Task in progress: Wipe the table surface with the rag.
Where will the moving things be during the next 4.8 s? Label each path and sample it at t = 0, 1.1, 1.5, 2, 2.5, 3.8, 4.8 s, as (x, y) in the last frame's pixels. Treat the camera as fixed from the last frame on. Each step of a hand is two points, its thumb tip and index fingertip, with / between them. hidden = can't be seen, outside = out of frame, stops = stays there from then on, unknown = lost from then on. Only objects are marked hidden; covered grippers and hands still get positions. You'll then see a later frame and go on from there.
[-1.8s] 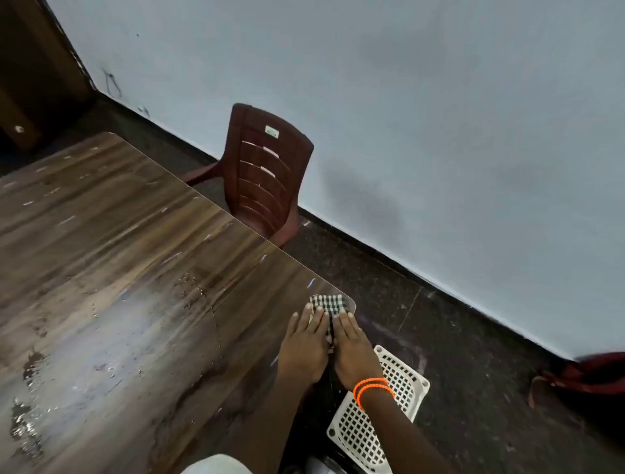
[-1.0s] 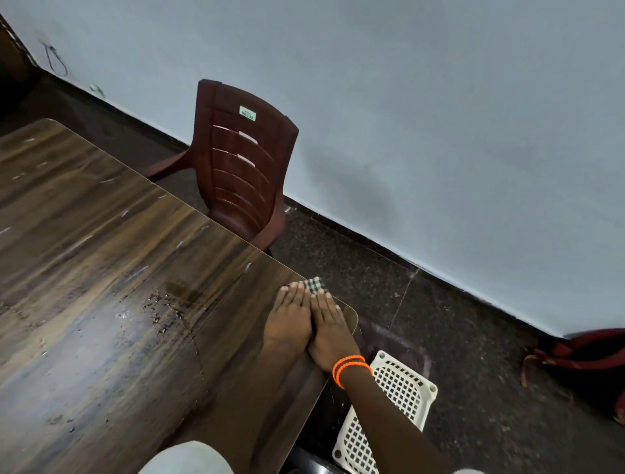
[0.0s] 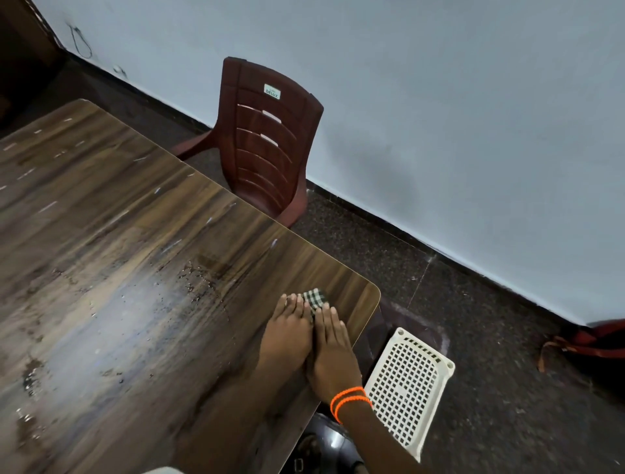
green and white checkered rag: (312, 305) (315, 350) (265, 342) (286, 364) (253, 426) (176, 439) outside
left hand: (307, 325)/(301, 309) (314, 377)/(307, 353) (262, 367)/(259, 342) (281, 388)/(275, 371) (255, 473)/(247, 440) (157, 467)/(169, 435) outside
right hand: (314, 350)/(322, 311) (320, 401)/(329, 356) (273, 387)/(271, 343) (300, 409)/(299, 361) outside/(264, 429) outside/(200, 426) outside

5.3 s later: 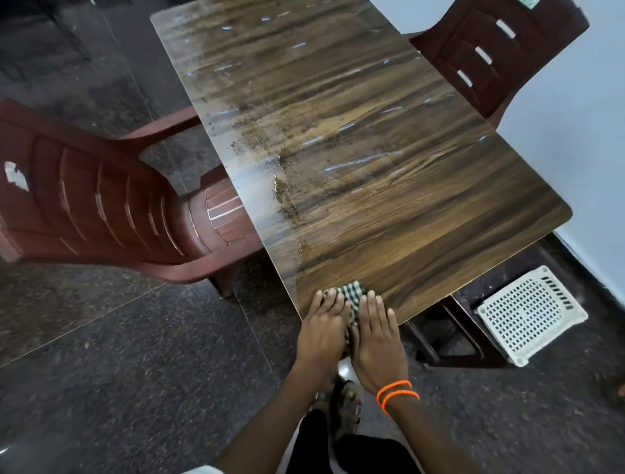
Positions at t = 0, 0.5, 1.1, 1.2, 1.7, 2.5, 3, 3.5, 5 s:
green and white checkered rag: (351, 300) (366, 318) (324, 252) (301, 246) (323, 269) (302, 254) (333, 201) (324, 229) (370, 161)
left hand: (344, 325)/(343, 310) (358, 352)/(355, 333) (309, 266)/(316, 256) (285, 261)/(292, 250) (306, 288)/(314, 277) (292, 274)/(293, 262) (321, 209)/(324, 211) (303, 244)/(316, 240) (358, 165)/(367, 162)
right hand: (357, 328)/(368, 300) (367, 353)/(381, 323) (321, 278)/(339, 259) (297, 273)/(316, 252) (315, 298)/(337, 280) (297, 286)/(315, 262) (327, 232)/(344, 209) (305, 266)/(328, 240) (350, 190)/(374, 173)

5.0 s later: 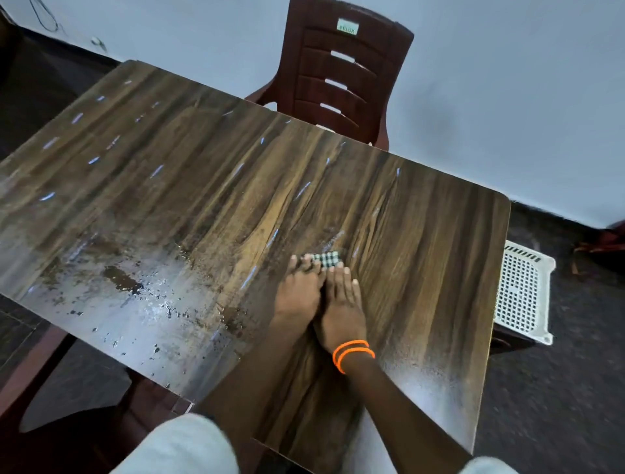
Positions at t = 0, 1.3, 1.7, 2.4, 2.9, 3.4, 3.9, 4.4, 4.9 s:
green and white checkered rag: (325, 266) (403, 275) (392, 211) (422, 231) (364, 211) (417, 180) (412, 202) (435, 166) (362, 153)
left hand: (319, 281)/(322, 267) (390, 308)/(397, 286) (384, 225)/(388, 215) (406, 246)/(416, 234) (359, 222)/(366, 205) (410, 190)/(415, 178) (405, 207)/(410, 201) (433, 161)/(429, 163) (360, 154)/(356, 155)
right hand: (326, 308)/(336, 274) (399, 313)/(411, 286) (385, 239)/(399, 218) (414, 252)/(427, 241) (361, 241)/(372, 218) (406, 208)/(425, 185) (412, 227)/(421, 208) (432, 181)/(445, 166) (359, 175)/(372, 150)

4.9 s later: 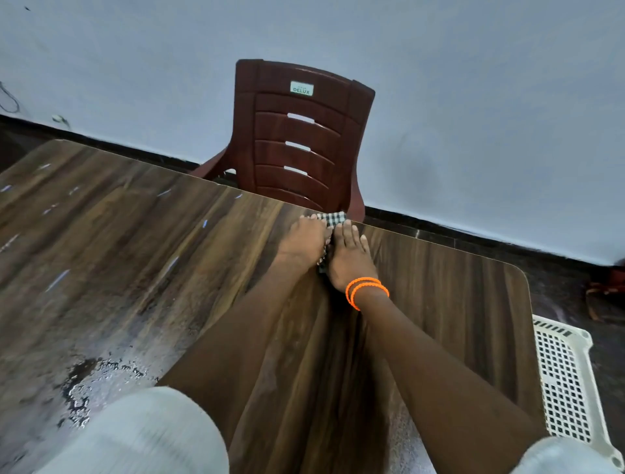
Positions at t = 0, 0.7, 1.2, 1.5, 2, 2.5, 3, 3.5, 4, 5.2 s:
green and white checkered rag: (329, 230) (312, 241) (271, 328) (299, 335) (201, 414) (175, 399) outside outside outside outside
left hand: (327, 232)/(322, 232) (300, 245)/(302, 238) (261, 354)/(270, 325) (286, 365)/(296, 336) (185, 472)/(206, 431) (152, 455)/(178, 424) outside outside outside outside
right hand: (328, 258)/(342, 225) (310, 268)/(325, 238) (282, 379)/(287, 336) (305, 388)/(317, 339) outside/(218, 419) (197, 454)/(202, 396) outside outside outside outside

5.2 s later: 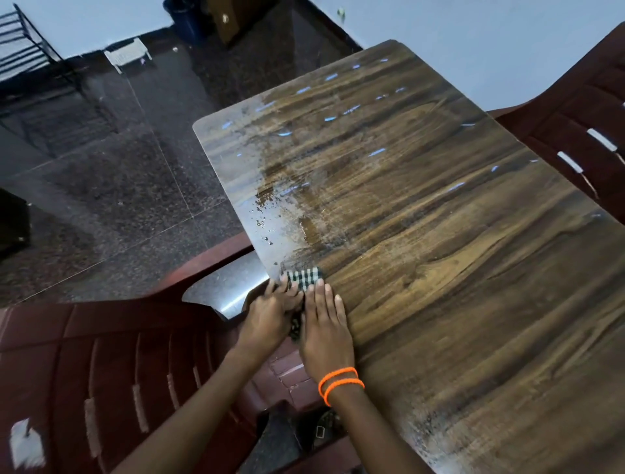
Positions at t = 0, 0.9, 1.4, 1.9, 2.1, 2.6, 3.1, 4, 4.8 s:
green and white checkered rag: (302, 288) (290, 293) (379, 247) (359, 263) (418, 257) (373, 229) (460, 213) (500, 196) (546, 204)
left hand: (286, 309)/(302, 292) (281, 321)/(294, 302) (374, 260)/(382, 253) (348, 288)/(364, 274) (411, 291)/(423, 267) (358, 253)/(373, 240) (455, 215)/(464, 209) (496, 196)/(491, 190) (540, 206)/(544, 199)
right hand: (308, 320)/(316, 290) (302, 323)/(300, 293) (389, 279)/(393, 252) (371, 300)/(372, 271) (425, 298)/(431, 268) (382, 260)/(387, 233) (462, 249)/(469, 224) (484, 232)/(510, 203) (532, 239)/(555, 216)

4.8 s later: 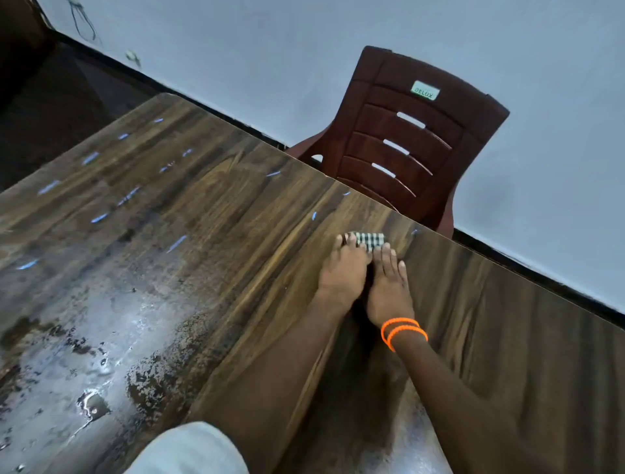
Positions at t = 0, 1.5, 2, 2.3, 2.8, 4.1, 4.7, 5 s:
green and white checkered rag: (368, 245) (355, 188) (350, 225) (312, 197) (236, 264) (82, 360) outside outside
left hand: (362, 253)/(364, 240) (351, 185)/(347, 186) (337, 239)/(348, 222) (304, 198)/(302, 195) (234, 287)/(240, 261) (63, 383)/(74, 375) outside outside
right hand: (371, 286)/(382, 250) (353, 214)/(367, 188) (357, 255)/(363, 229) (316, 225)/(325, 197) (257, 297)/(253, 271) (120, 397)/(115, 348) outside outside

